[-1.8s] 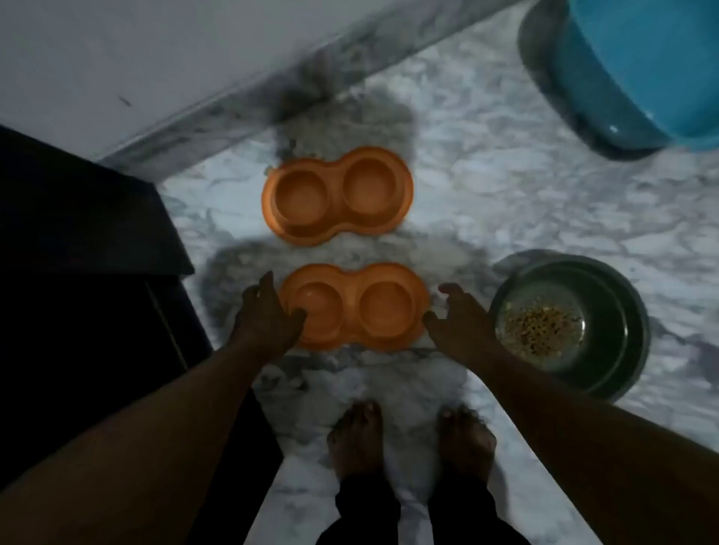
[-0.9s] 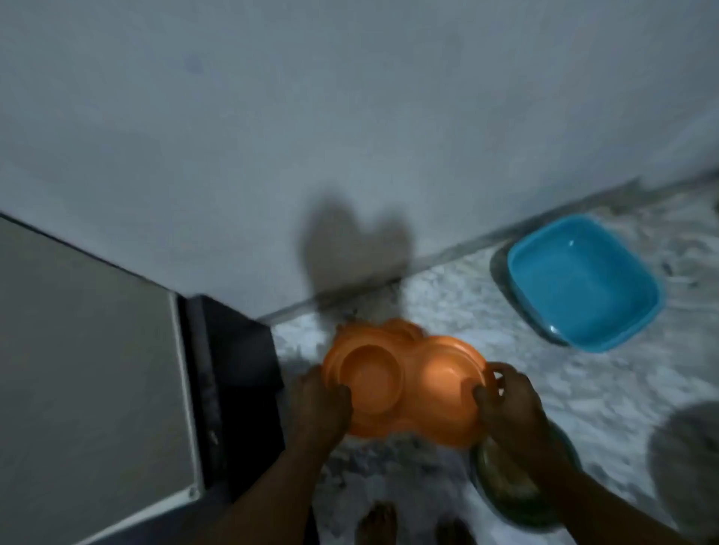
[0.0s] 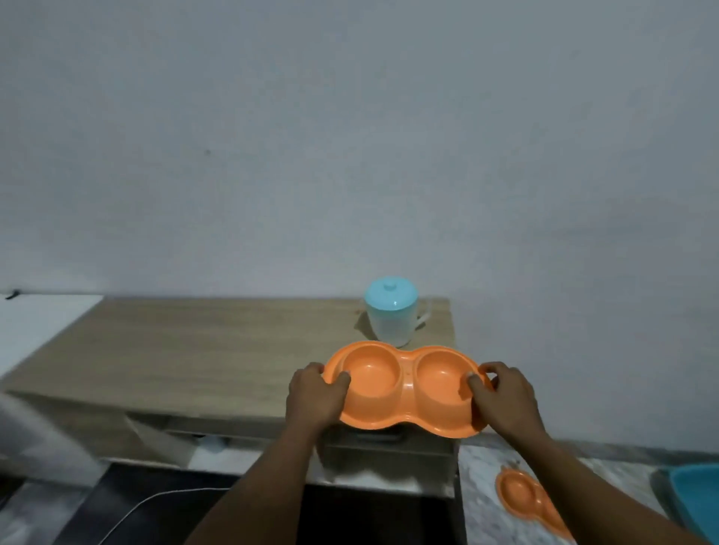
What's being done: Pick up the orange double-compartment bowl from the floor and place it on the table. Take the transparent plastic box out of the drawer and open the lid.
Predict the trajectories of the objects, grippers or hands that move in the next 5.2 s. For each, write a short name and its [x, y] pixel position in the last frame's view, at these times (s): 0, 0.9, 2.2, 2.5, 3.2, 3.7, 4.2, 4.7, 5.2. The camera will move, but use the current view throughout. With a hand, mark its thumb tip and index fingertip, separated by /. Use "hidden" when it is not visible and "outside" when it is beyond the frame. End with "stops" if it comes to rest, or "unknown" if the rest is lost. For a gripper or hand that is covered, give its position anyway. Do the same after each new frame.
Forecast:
orange double pet bowl: [407, 389] [288, 361] stops
transparent plastic food box: hidden hidden [360, 435] [371, 437] [349, 462] [179, 467] [170, 374] [174, 365] [177, 364]
clear box lid with blue seal: hidden hidden [361, 429] [372, 429] [350, 451] [182, 449] [172, 363] [175, 357] [179, 357]
left hand: [345, 372]/[329, 371] [246, 359]/[232, 349] [338, 478]/[326, 462] [356, 437]/[340, 430] [334, 468]/[329, 473] [161, 475]/[143, 488] [153, 378]/[136, 389] [159, 363]/[148, 376] [158, 361]/[159, 366]
right hand: [469, 377]/[480, 370] [329, 350]/[346, 350] [387, 478]/[401, 468] [400, 438]/[405, 441] [373, 463]/[381, 454] [216, 460]/[225, 449] [199, 373]/[211, 363] [202, 354]/[210, 359] [202, 358]/[214, 367]

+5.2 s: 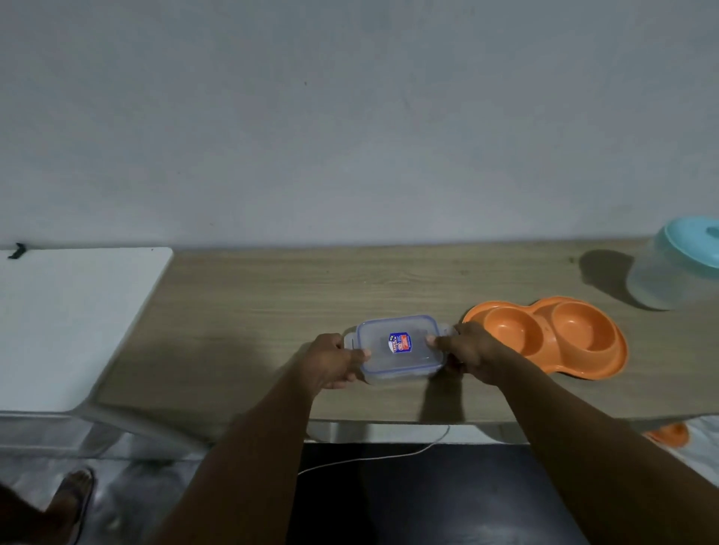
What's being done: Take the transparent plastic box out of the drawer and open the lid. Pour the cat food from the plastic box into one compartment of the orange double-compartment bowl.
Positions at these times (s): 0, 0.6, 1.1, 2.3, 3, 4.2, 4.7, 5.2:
transparent plastic food box: [398, 353] [396, 351] [409, 365] [412, 361] [404, 350] [569, 276] [601, 310] [573, 312]
clear box lid with blue seal: [398, 344] [397, 341] [410, 354] [334, 345] [341, 352] stops
left hand: [370, 352]/[358, 354] [375, 335]/[370, 345] [392, 367]/[386, 369] [297, 334]/[286, 357] [323, 335]/[314, 334] [541, 287]/[524, 288] [527, 371]/[489, 308] [530, 374]/[495, 309]
right hand: [426, 341]/[439, 351] [418, 336]/[429, 343] [428, 334]/[439, 347] [359, 335]/[376, 332] [402, 318]/[410, 298] [604, 268]/[591, 276] [620, 280]/[614, 277] [570, 287]/[577, 265]

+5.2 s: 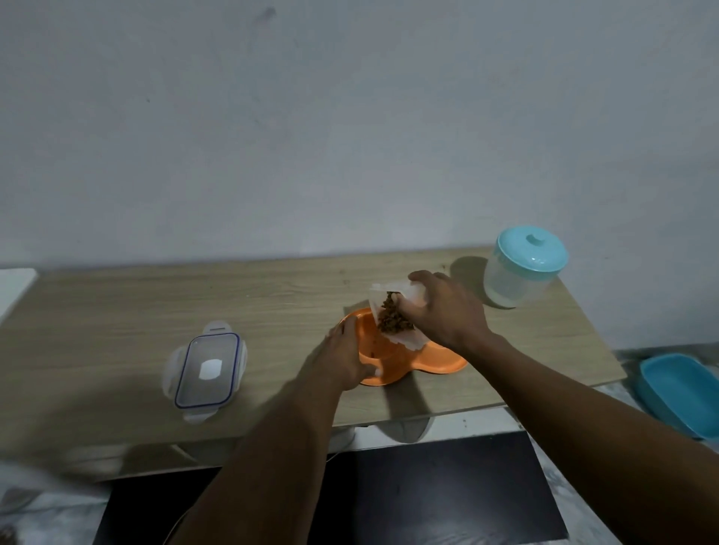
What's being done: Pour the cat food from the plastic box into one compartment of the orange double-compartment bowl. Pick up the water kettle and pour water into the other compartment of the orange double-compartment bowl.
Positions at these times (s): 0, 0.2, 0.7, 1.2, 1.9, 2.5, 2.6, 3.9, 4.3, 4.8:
transparent plastic food box: [400, 315] [396, 314] [404, 312] [420, 308] [301, 316] [281, 344] stops
water pitcher with blue lid: [525, 266] [525, 266] [525, 266] [525, 266] [525, 266] [525, 266] [525, 266] [509, 267] [502, 266] [487, 276]
left hand: [384, 375]/[360, 316] [383, 375]/[360, 315] [384, 375]/[359, 314] [387, 375]/[360, 317] [277, 325]/[281, 331] [254, 360]/[256, 355] [250, 348]/[247, 342] [465, 358]/[428, 303] stops
right hand: [395, 292]/[412, 272] [389, 294]/[408, 272] [400, 289]/[419, 273] [452, 293]/[444, 296] [318, 320]/[317, 321] [288, 357]/[304, 355] [291, 352]/[311, 346] [567, 223]/[543, 237] [539, 228]/[528, 235] [513, 235]/[514, 242]

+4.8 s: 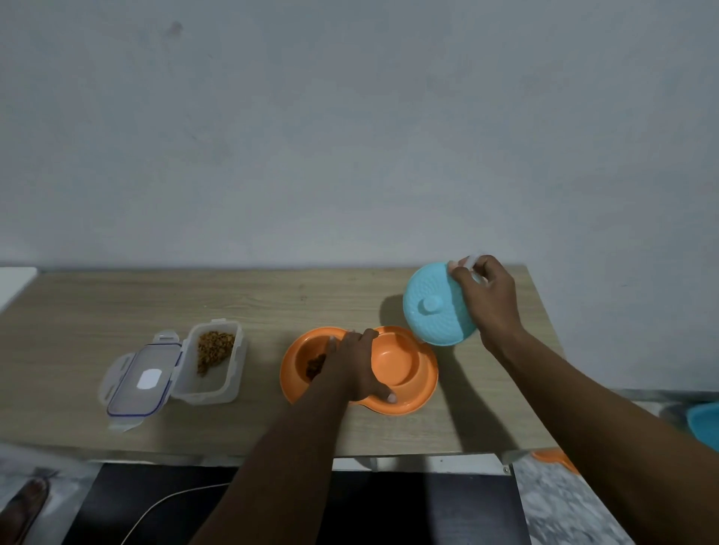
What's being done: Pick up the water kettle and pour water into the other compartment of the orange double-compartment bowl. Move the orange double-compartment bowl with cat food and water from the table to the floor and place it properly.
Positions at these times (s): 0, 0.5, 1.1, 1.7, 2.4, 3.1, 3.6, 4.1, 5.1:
orange double pet bowl: [359, 370] [359, 370] [359, 370] [359, 370] [359, 370] [363, 384] [413, 441] outside outside
water pitcher with blue lid: [443, 303] [424, 300] [420, 275] [432, 297] [449, 289] stops
left hand: [399, 399]/[376, 332] [399, 398]/[377, 331] [400, 399]/[377, 331] [399, 398]/[376, 331] [396, 366]/[360, 315] [296, 377]/[281, 379] [331, 426]/[321, 437] [608, 493]/[574, 480] outside
right hand: [452, 264]/[458, 270] [423, 262]/[439, 258] [420, 235]/[436, 229] [451, 258]/[456, 273] [507, 279]/[489, 292] [446, 373]/[435, 369] [531, 455]/[518, 443] outside outside

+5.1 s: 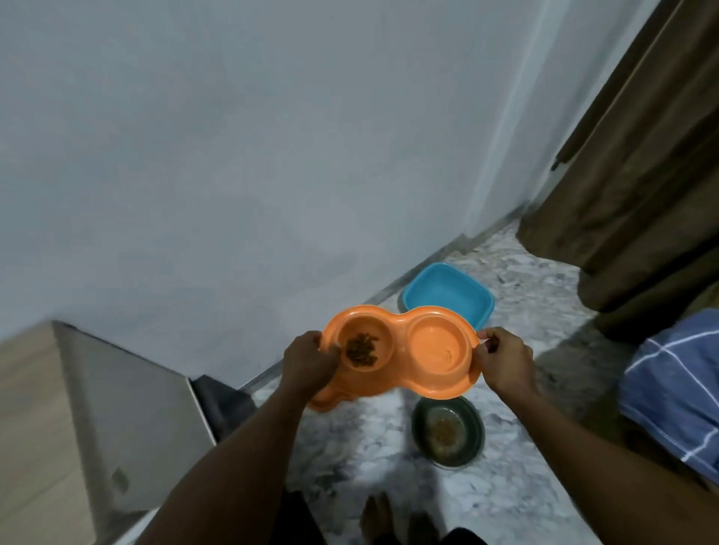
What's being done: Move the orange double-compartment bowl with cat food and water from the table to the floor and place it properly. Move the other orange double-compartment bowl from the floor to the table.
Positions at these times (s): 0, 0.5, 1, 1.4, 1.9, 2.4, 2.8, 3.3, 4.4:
orange double pet bowl: [400, 352] [394, 349] [394, 349] [393, 349] [386, 354] stops
orange double pet bowl: [331, 399] [331, 399] [331, 399] [331, 399] [336, 388] [334, 380] [322, 363] [225, 400] outside
left hand: [341, 345]/[335, 352] [365, 343]/[356, 336] [371, 346]/[363, 337] [372, 348]/[362, 339] [319, 382]/[305, 381] [311, 387]/[303, 390] [282, 373]/[271, 373] [118, 432]/[97, 451] outside
right hand: [481, 349]/[476, 343] [436, 355]/[436, 350] [425, 355]/[423, 352] [425, 349]/[424, 349] [356, 372]/[363, 365] [355, 369]/[364, 366] [354, 345]/[366, 335] [297, 349]/[318, 333] outside

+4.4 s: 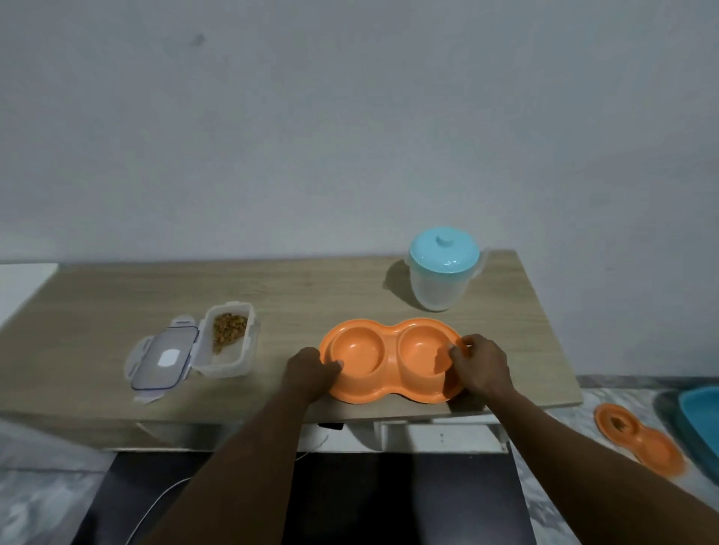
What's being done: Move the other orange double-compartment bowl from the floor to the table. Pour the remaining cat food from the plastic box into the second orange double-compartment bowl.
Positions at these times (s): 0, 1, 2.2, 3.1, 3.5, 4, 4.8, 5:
transparent plastic food box: [226, 339] [226, 339] [318, 281] [396, 336] [385, 336] [379, 339] stops
left hand: [340, 361]/[319, 360] [201, 402]/[183, 390] [277, 295]/[267, 297] [332, 384]/[328, 356] [331, 393]/[321, 368] [327, 393]/[324, 359] stops
right hand: [450, 346]/[462, 343] [296, 371]/[300, 380] [311, 277]/[313, 275] [382, 310]/[403, 304] [363, 314]/[385, 303] [349, 318]/[375, 304] [346, 319]/[373, 306] [345, 323]/[372, 306]

